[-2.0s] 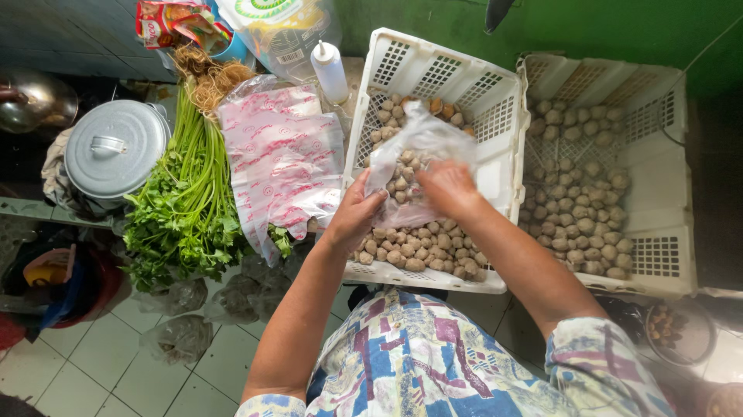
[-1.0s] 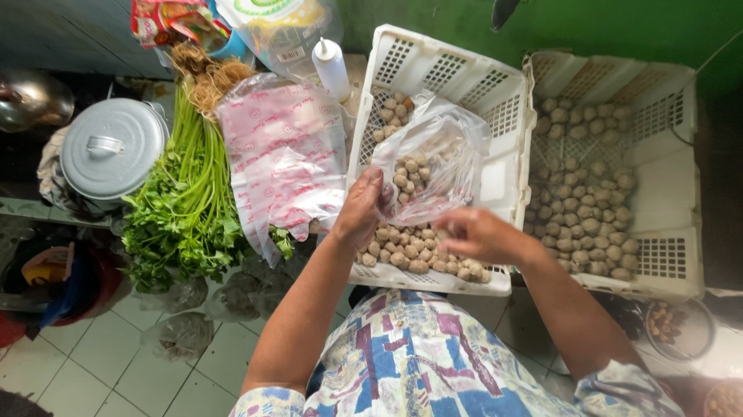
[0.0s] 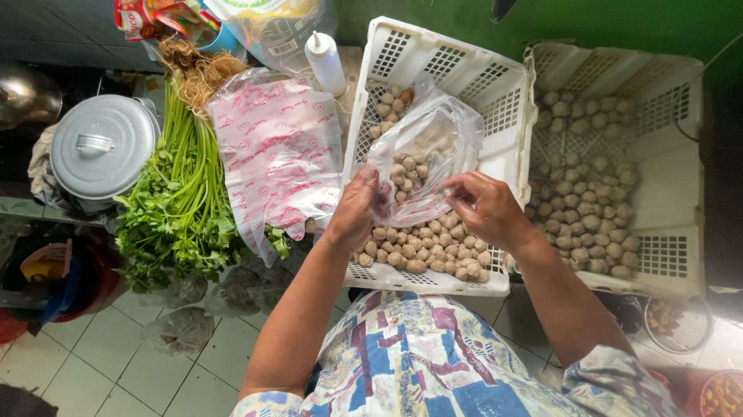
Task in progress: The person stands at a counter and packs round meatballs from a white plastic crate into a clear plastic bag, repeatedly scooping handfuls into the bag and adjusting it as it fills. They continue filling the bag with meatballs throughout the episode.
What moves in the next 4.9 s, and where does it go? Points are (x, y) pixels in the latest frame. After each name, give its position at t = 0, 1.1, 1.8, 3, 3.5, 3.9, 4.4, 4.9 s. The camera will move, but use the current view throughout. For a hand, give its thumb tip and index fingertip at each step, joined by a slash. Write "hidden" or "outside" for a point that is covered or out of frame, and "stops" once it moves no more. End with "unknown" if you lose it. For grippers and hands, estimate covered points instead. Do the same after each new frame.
right hand: (447, 205)/(443, 190) (449, 225)/(436, 218) (467, 224)/(455, 218) (460, 251)/(458, 237) (476, 241)/(475, 239) (482, 246)/(483, 246) (462, 202)/(457, 187) (478, 253)/(479, 254)

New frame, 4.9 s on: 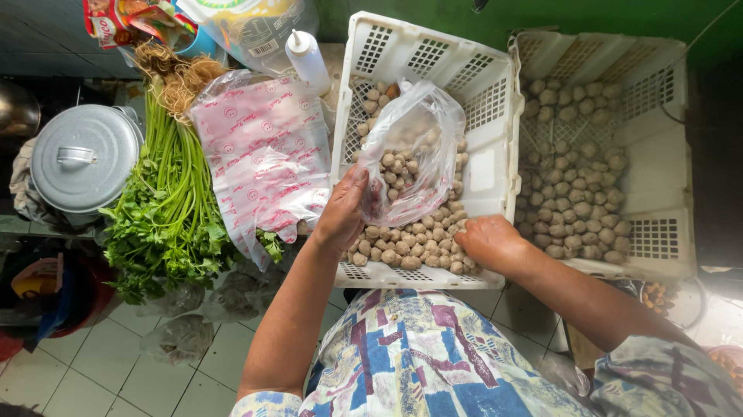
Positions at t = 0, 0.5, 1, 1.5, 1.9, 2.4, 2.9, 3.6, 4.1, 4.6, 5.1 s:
right hand: (470, 244)/(471, 245) (445, 203)/(441, 190) (446, 239)/(443, 235) (455, 224)/(445, 210) (474, 245)/(471, 243) (438, 231)/(417, 215) (438, 219)/(435, 199) (435, 255)/(435, 243) (430, 246)/(415, 235) (439, 233)/(433, 220) (464, 242)/(465, 243)

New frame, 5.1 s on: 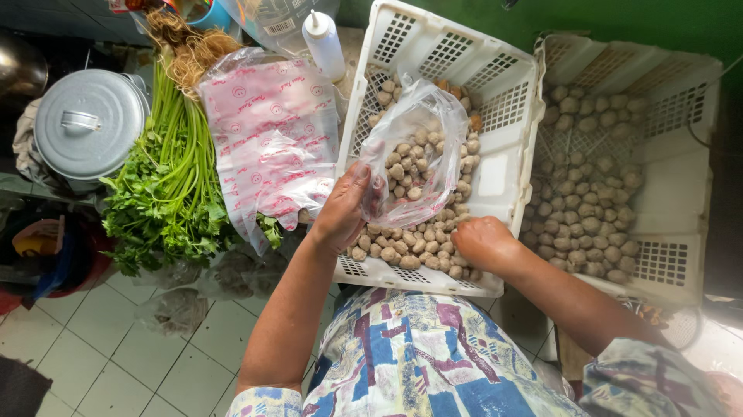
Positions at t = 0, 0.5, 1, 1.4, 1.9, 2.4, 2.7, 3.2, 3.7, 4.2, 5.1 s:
left hand: (366, 169)/(382, 154) (382, 163)/(399, 155) (389, 168)/(405, 156) (392, 172)/(408, 171) (378, 170)/(395, 162) (371, 167)/(390, 153) (371, 165)/(388, 152) (380, 165)/(399, 154) (385, 165)/(402, 150) (384, 164)/(403, 159) (379, 170)/(397, 159)
right hand: (467, 245)/(468, 246) (458, 225)/(450, 207) (457, 241)/(449, 235) (461, 212)/(463, 193) (438, 240)/(427, 233) (455, 205)/(453, 200) (454, 232)/(439, 222) (457, 240)/(454, 236) (471, 224)/(472, 225) (451, 225)/(454, 220) (465, 230)/(467, 222)

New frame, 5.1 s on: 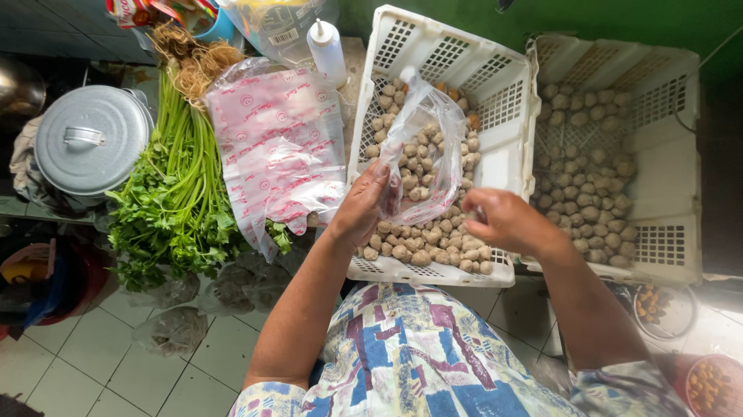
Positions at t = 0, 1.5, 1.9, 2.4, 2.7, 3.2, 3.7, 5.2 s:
clear plastic bag of meatballs: (421, 154) (407, 152) (414, 155) (423, 175) (421, 173) (427, 169) (425, 159) (431, 171)
left hand: (384, 170)/(401, 159) (366, 174)/(362, 164) (374, 195)/(364, 157) (379, 154)/(382, 148) (388, 157)/(400, 157) (390, 154)/(409, 154) (382, 152)/(410, 159) (385, 156)/(401, 156)
right hand: (469, 225)/(471, 217) (401, 187)/(393, 170) (424, 182)/(422, 121) (460, 210)/(460, 188) (478, 256)/(469, 250) (478, 248)/(475, 240) (417, 173)/(432, 134) (465, 172)/(475, 157)

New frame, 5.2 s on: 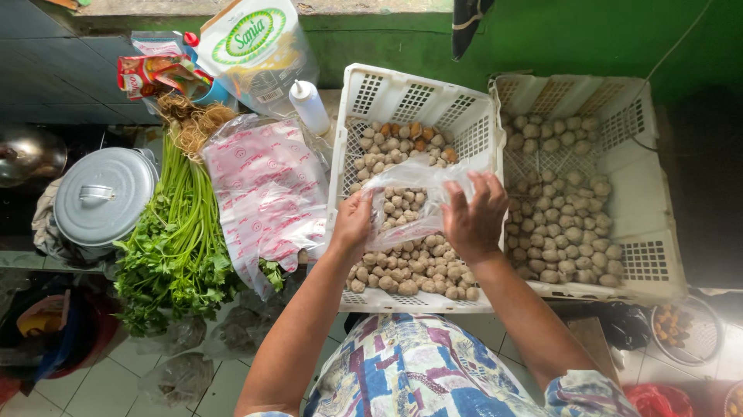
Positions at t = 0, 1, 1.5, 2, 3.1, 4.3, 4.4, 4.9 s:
left hand: (369, 193)/(384, 192) (364, 183)/(376, 188) (369, 192)/(385, 195) (380, 205)/(387, 219) (373, 207)/(386, 211) stops
right hand: (444, 202)/(450, 188) (461, 178)/(464, 173) (441, 228)/(444, 222) (465, 278)/(461, 267) (428, 252)/(425, 249) (410, 301)/(405, 299) (416, 298)/(411, 296) (422, 270)/(413, 261)

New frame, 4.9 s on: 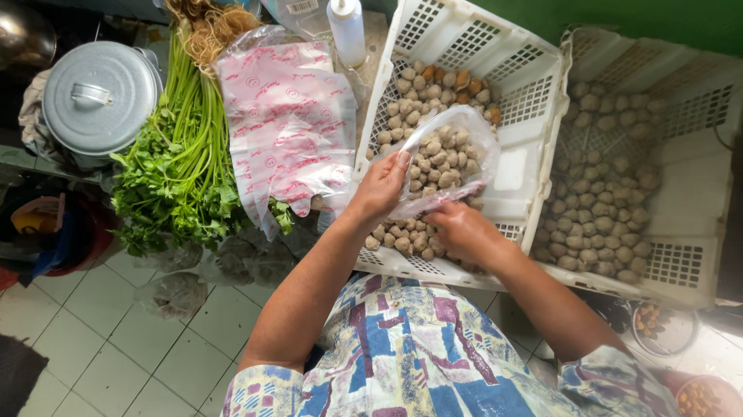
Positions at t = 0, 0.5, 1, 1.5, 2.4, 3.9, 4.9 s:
clear plastic bag of meatballs: (443, 161) (441, 161) (439, 162) (441, 163) (462, 163) (440, 163) (446, 165)
left hand: (408, 155)/(419, 164) (404, 156)/(417, 159) (400, 157)/(414, 161) (409, 159)/(420, 162) (429, 154)/(444, 156) (398, 162)/(408, 155) (409, 194)/(396, 148)
right hand: (440, 234)/(432, 223) (458, 198)/(456, 177) (443, 234)/(442, 229) (447, 233)/(442, 224) (426, 253)/(422, 249) (452, 231)/(443, 227) (454, 232)/(455, 233)

